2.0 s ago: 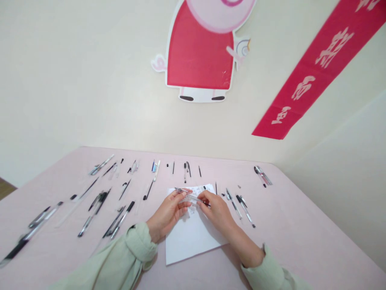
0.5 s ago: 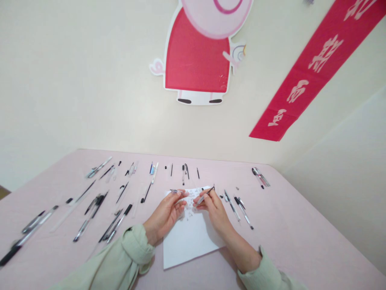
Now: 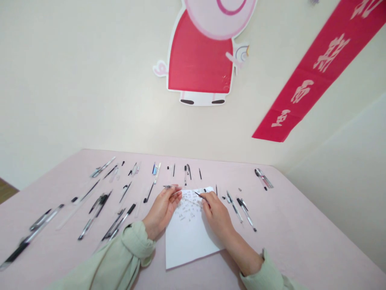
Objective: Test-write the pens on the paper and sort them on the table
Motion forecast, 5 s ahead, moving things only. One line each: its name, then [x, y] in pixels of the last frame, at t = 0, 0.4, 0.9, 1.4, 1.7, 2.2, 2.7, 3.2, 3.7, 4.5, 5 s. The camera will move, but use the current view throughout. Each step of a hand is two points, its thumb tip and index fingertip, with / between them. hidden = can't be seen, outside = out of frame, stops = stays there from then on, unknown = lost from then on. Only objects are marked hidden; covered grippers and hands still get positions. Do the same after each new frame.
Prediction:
clear pen with grey tip: [172, 187] [173, 187] [180, 192] [180, 191] [180, 190] [180, 191] [181, 192] [181, 193] [180, 191] [179, 192] [173, 188]
translucent white pen barrel: hidden hidden hidden hidden hidden hidden [200, 203] [197, 202] [197, 202] [197, 203] [195, 195]
thin black ink refill: [200, 196] [200, 196] [195, 198] [196, 199] [196, 199] [196, 199] [193, 199] [191, 198] hidden hidden hidden
left hand: [175, 188]/[177, 187] [176, 188]/[177, 188] [186, 194]/[186, 193] [185, 193]/[186, 192] [184, 193]/[185, 192] [184, 193]/[185, 192] [186, 194]/[187, 195] [186, 194]/[187, 195] [188, 195]/[188, 195] [187, 195]/[187, 196] [181, 190]/[180, 190]
right hand: [205, 201]/[199, 198] [205, 202]/[198, 198] [203, 206]/[193, 193] [202, 204]/[198, 201] [202, 204]/[198, 200] [202, 204]/[198, 201] [198, 205]/[195, 202] [198, 205]/[195, 201] [198, 206]/[195, 200] [196, 208]/[194, 197] [202, 203]/[202, 202]

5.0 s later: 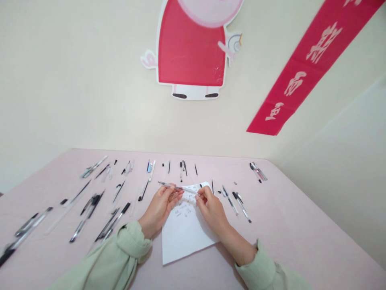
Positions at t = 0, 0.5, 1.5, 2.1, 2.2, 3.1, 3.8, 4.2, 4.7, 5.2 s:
clear pen with grey tip: [168, 185] [170, 185] [165, 184] [160, 182] [161, 181] [160, 182] [160, 183] [163, 183] stops
translucent white pen barrel: [190, 191] [190, 191] [190, 192] [204, 187] [205, 187] [211, 193] [197, 209] stops
thin black ink refill: hidden hidden [180, 188] [187, 185] [187, 184] [188, 187] [188, 187] [189, 189] stops
left hand: [176, 186]/[175, 187] [176, 187]/[176, 187] [172, 183]/[172, 186] [168, 183]/[167, 184] [168, 183]/[167, 184] [167, 183]/[166, 185] [169, 183]/[167, 185] stops
right hand: [198, 198]/[198, 198] [198, 197]/[196, 200] [198, 198]/[197, 201] [207, 192]/[206, 194] [209, 191]/[207, 193] [221, 189]/[221, 193] [208, 211]/[208, 213] [205, 194]/[202, 189] [213, 191]/[209, 189] [206, 194]/[203, 197]

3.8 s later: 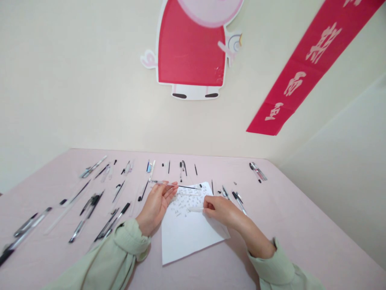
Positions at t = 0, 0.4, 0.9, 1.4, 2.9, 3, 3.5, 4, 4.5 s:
clear pen with grey tip: [160, 183] [163, 183] [163, 183] [164, 183] [165, 183] [166, 182] [168, 183] stops
thin black ink refill: [188, 187] [189, 189] [189, 189] [192, 190] hidden hidden [200, 170] stops
thin black ink refill: [195, 169] [195, 169] [195, 169] [195, 169] [191, 168] [189, 165] [191, 177] [193, 180] [191, 181]
left hand: [168, 183]/[167, 185] [170, 183]/[168, 185] [170, 183]/[168, 185] [170, 184]/[169, 186] [173, 184]/[172, 186] [173, 184]/[173, 187] [174, 185]/[175, 187] stops
right hand: [208, 211]/[207, 213] [205, 194]/[202, 189] [213, 191]/[209, 189] [206, 194]/[203, 197] [198, 171]/[196, 172] [195, 171]/[194, 173] [186, 182]/[188, 180] [185, 182]/[187, 182] [182, 184]/[183, 184]

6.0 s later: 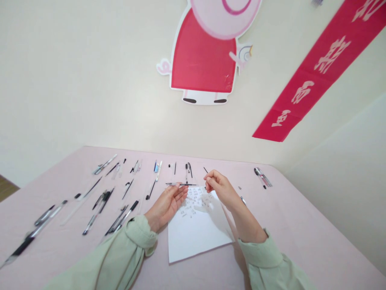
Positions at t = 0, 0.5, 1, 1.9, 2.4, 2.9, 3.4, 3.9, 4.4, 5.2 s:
translucent white pen barrel: hidden hidden hidden [205, 195] [208, 189] [203, 191] [193, 190] stops
right hand: [207, 180]/[206, 180] [205, 189]/[203, 185] [205, 189]/[203, 186] [204, 196]/[204, 194] [210, 199]/[209, 198] [206, 193]/[206, 194] [196, 193]/[195, 193] [196, 189]/[195, 197] [203, 190]/[204, 192] [200, 191]/[195, 190]

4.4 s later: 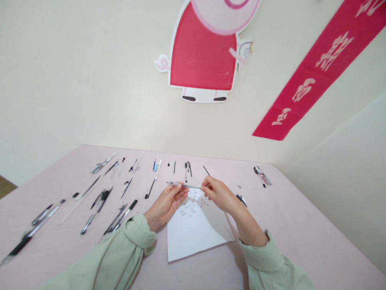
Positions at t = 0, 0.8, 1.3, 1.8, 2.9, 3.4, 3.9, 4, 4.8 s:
right hand: [202, 188]/[203, 191] [200, 189]/[194, 188] [196, 191]/[193, 187] [199, 192]/[197, 195] [200, 188]/[201, 193] [199, 187]/[199, 197] [199, 190]/[200, 197] [198, 188]/[199, 199] [198, 188]/[200, 196]

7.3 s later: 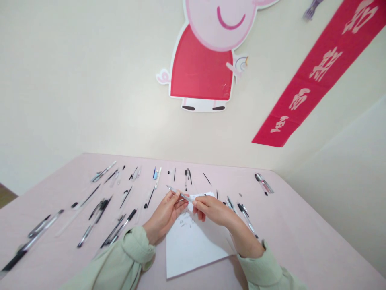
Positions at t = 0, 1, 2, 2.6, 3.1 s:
clear pen with grey tip: [179, 193] [217, 198] [209, 191] [213, 217] [215, 216]
translucent white pen barrel: [189, 200] [225, 185] [221, 191] [225, 221] [227, 213]
left hand: [182, 193]/[182, 195] [195, 204]/[196, 211] [188, 204]/[190, 205] [188, 207]/[192, 208] [188, 208]/[192, 209]
right hand: [194, 203]/[196, 214] [226, 173]/[223, 188] [231, 180]/[213, 188] [204, 213]/[202, 213] [205, 216]/[208, 219]

